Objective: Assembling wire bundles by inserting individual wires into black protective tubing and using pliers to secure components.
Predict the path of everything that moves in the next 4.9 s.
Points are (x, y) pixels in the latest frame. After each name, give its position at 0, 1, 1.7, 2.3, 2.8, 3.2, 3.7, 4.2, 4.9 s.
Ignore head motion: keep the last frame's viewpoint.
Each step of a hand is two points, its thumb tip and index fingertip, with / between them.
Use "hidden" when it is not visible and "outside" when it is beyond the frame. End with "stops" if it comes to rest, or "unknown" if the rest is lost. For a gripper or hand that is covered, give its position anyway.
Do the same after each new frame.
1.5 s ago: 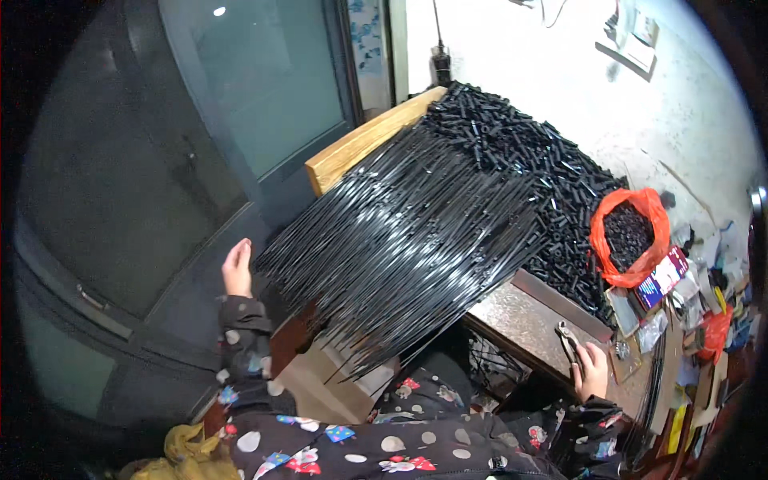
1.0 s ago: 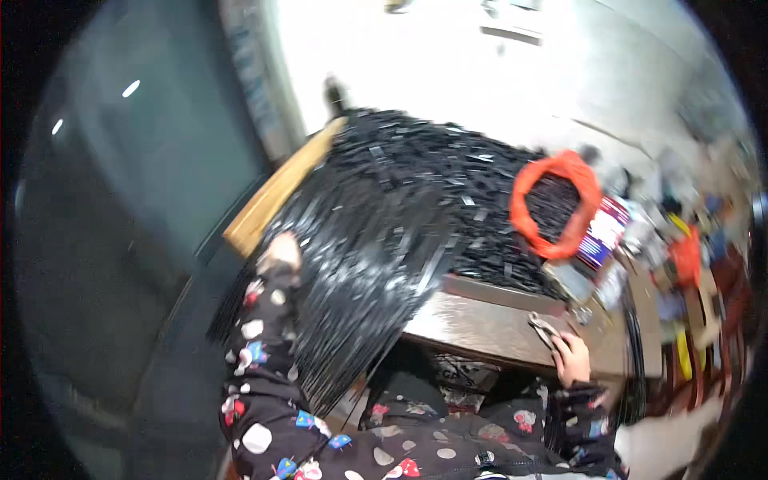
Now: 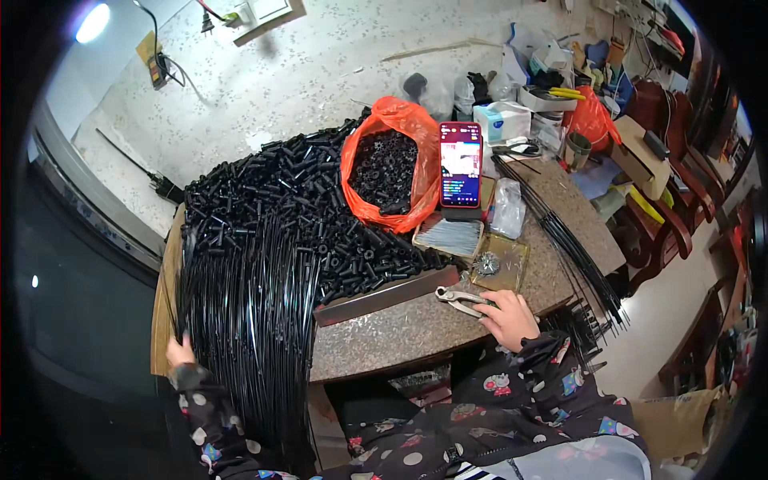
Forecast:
bundle of black umbrella ribs: (175, 306) (282, 231) (375, 260) (373, 240) (374, 236) (336, 249) (427, 352) (419, 348) (412, 354)
left hand: (197, 347)/(186, 348) (336, 253)/(343, 260) (358, 321)/(364, 321) (226, 359)/(227, 363) (209, 309)/(212, 293) (374, 279)/(390, 265) (447, 380)/(456, 369) (450, 365)/(452, 354) (442, 359)/(416, 320)
right hand: (494, 336)/(487, 320) (466, 366)/(458, 338) (460, 364)/(447, 358) (444, 362)/(432, 352) (434, 363)/(424, 353) (433, 391)/(421, 377) (416, 269)/(395, 305) (425, 286)/(420, 325) (523, 314)/(452, 383)

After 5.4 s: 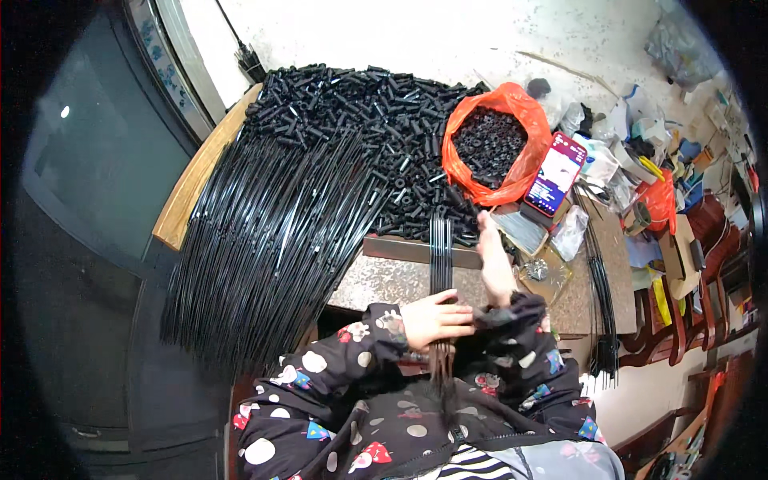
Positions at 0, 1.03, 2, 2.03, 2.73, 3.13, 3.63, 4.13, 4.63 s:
bundle of black umbrella ribs: (442, 314) (432, 293) (437, 291) (436, 294) (441, 305) (429, 304) (426, 313) (425, 321) (424, 325)
thin silver wire: hidden hidden (481, 295) (480, 297) (480, 309) (469, 323) (411, 385) (419, 408) (418, 417)
left hand: (454, 354)/(475, 340) (449, 358)/(467, 343) (470, 312)/(478, 301) (470, 313)/(478, 302) (486, 343)/(495, 320) (449, 341)/(450, 290) (424, 355)/(441, 324) (432, 381)/(444, 328) (432, 386)/(442, 333)
right hand: (494, 254)/(472, 240) (469, 280)/(450, 240) (509, 323)/(498, 306) (509, 326)/(498, 308) (504, 328)/(492, 307) (496, 340)/(476, 325) (520, 249)/(522, 244) (523, 246)/(526, 247) (476, 278)/(471, 271)

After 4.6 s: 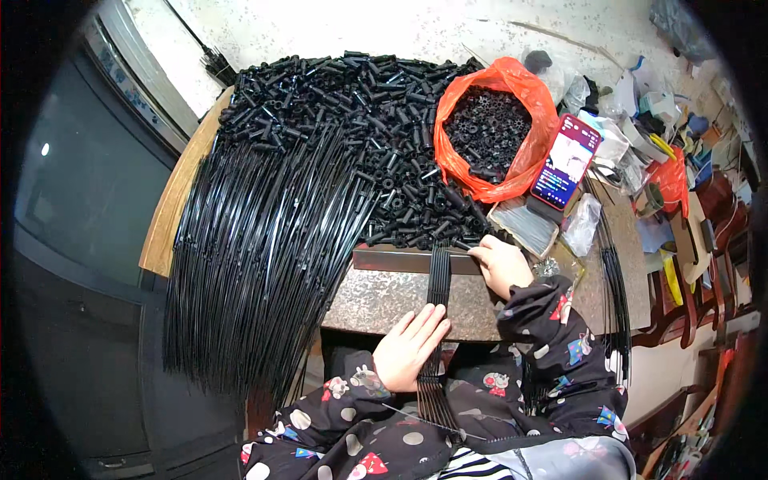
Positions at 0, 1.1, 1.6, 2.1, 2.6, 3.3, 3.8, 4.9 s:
thin silver wire: (432, 422) (446, 407) (447, 409) (445, 413) (453, 430) (462, 424) (436, 404) (413, 412)
right hand: (488, 273)/(482, 266) (469, 268)/(467, 260) (483, 267)/(475, 257) (535, 240)/(538, 238) (489, 271)/(480, 263) (486, 258)/(484, 247) (479, 264)/(472, 259) (583, 238)/(579, 224)

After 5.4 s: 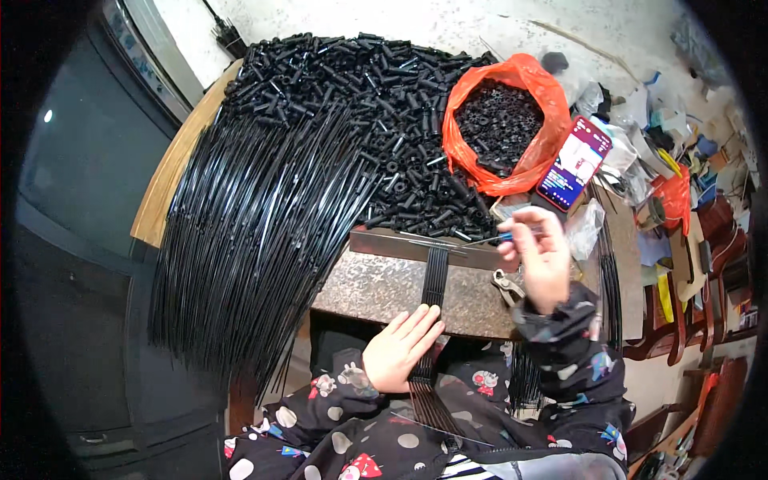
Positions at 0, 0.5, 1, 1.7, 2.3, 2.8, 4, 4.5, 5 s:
bundle of black umbrella ribs: (428, 330) (436, 336) (435, 336) (433, 333) (430, 324) (428, 316) (430, 313) (436, 352) (391, 240)
thin silver wire: (446, 433) (469, 453) (470, 454) (469, 437) (445, 412) (425, 389) hidden hidden hidden
awl with blue collar: (504, 236) (486, 238) (476, 238) (440, 246) hidden hidden hidden hidden hidden
right hand: (528, 237)/(526, 224) (500, 243)/(500, 232) (493, 240)/(493, 232) (458, 271)/(454, 253) (585, 237)/(588, 226) (527, 235)/(531, 228) (511, 278)/(510, 243) (544, 469)/(509, 466) (425, 343)/(411, 342)

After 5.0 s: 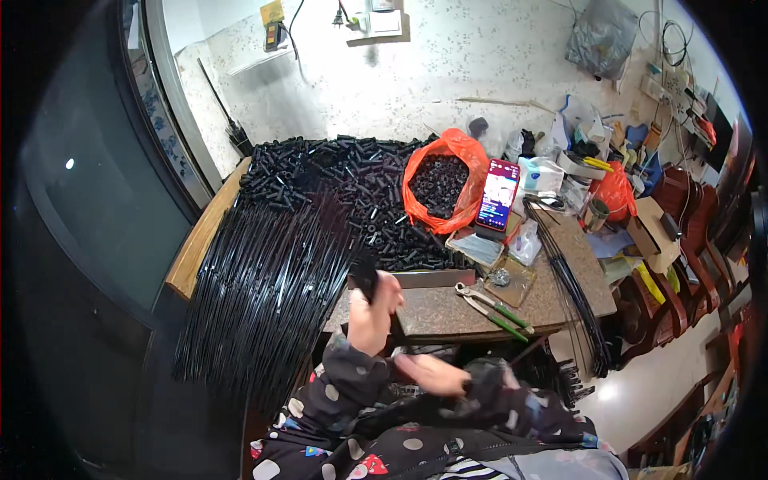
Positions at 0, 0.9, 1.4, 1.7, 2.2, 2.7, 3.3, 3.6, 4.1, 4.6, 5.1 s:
bundle of black umbrella ribs: (366, 276) (409, 347) (423, 379) (429, 374) (439, 369) (434, 375) (427, 384) (423, 395) (424, 398) (423, 396) (416, 415)
long black plastic runner tube: hidden hidden hidden hidden hidden hidden hidden hidden (390, 310) (383, 321) (376, 333)
left hand: (388, 295)/(397, 308) (424, 299)/(430, 298) (387, 225)/(390, 218) (397, 207)/(389, 191) (378, 205)/(379, 199) (388, 193)/(375, 182) (376, 171)/(382, 162) (403, 270)/(409, 266) (398, 326)/(398, 308) (398, 270)/(386, 266) (393, 332)/(390, 328)
right hand: (406, 354)/(397, 361) (429, 339)/(414, 339) (435, 344)/(426, 345) (437, 348)/(428, 348) (446, 370)/(440, 370) (439, 366)/(431, 366) (445, 349)/(438, 348) (439, 342)/(430, 343) (447, 335)/(441, 335) stops

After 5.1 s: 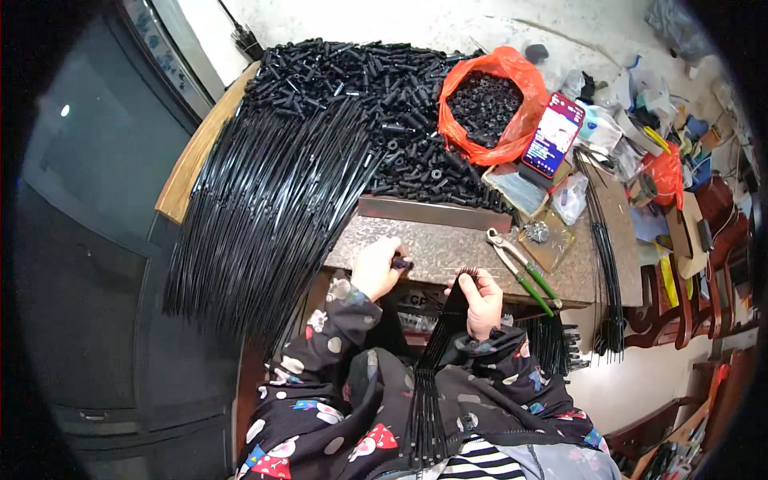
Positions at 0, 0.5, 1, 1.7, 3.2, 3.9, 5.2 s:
thin silver wire: (467, 271) (464, 273) (466, 279) (453, 284) (450, 281) (451, 273) (450, 281)
long black plastic runner tube: (402, 264) (417, 261) (404, 274) (401, 268) (394, 281) (412, 288) hidden
left hand: (421, 266)/(418, 260) (446, 281)/(443, 281) (436, 296)/(447, 280) (440, 297)/(445, 282) (439, 302)/(445, 286) (444, 294)/(442, 280) (457, 272)/(463, 261)
right hand: (477, 286)/(473, 283) (461, 291)/(455, 288) (470, 294)/(473, 288) (457, 300)/(469, 290) (454, 300)/(465, 289) (454, 293)/(457, 293) (457, 302)/(453, 305)

